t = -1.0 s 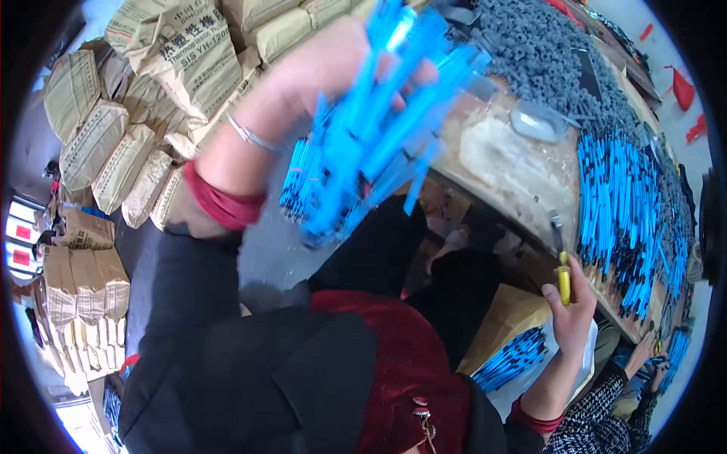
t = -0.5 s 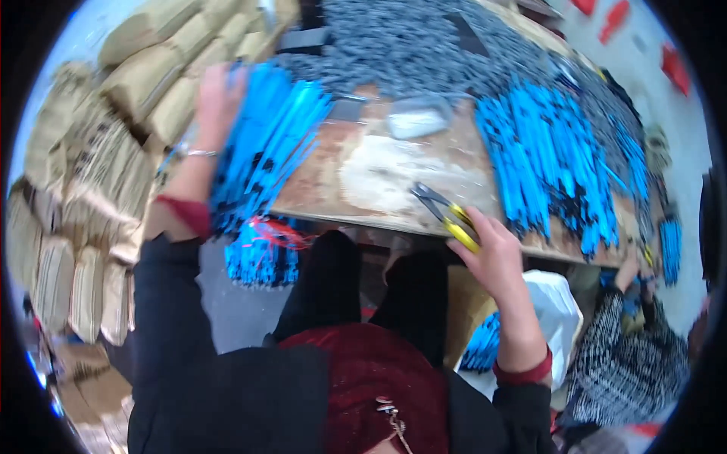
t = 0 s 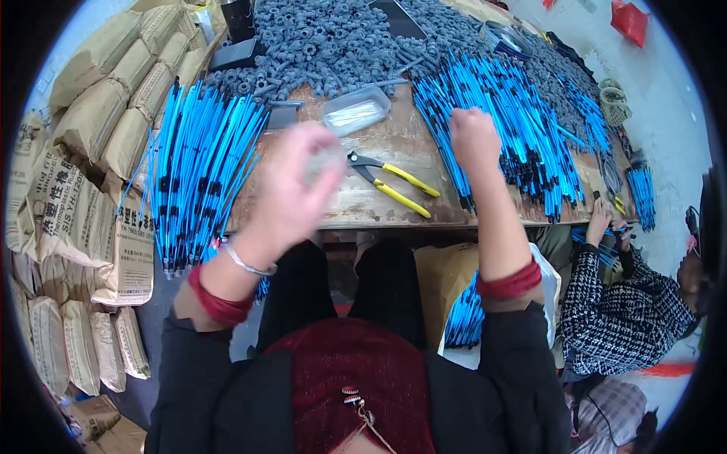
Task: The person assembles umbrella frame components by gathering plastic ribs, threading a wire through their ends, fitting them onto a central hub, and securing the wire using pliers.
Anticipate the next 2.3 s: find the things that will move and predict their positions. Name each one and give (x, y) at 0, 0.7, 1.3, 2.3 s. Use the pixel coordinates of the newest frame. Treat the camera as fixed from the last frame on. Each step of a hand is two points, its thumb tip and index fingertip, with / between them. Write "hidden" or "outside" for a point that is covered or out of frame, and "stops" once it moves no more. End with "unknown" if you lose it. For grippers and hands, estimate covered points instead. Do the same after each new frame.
small bunch of blue umbrella ribs: hidden (367, 161) (349, 186) (344, 242)
left hand: (340, 163)/(332, 140) (359, 134)/(367, 132) (345, 165)/(352, 158) (348, 258)/(357, 249)
right hand: (450, 123)/(456, 118) (404, 177)/(411, 171) (434, 121)/(448, 123) (452, 131)/(453, 124)

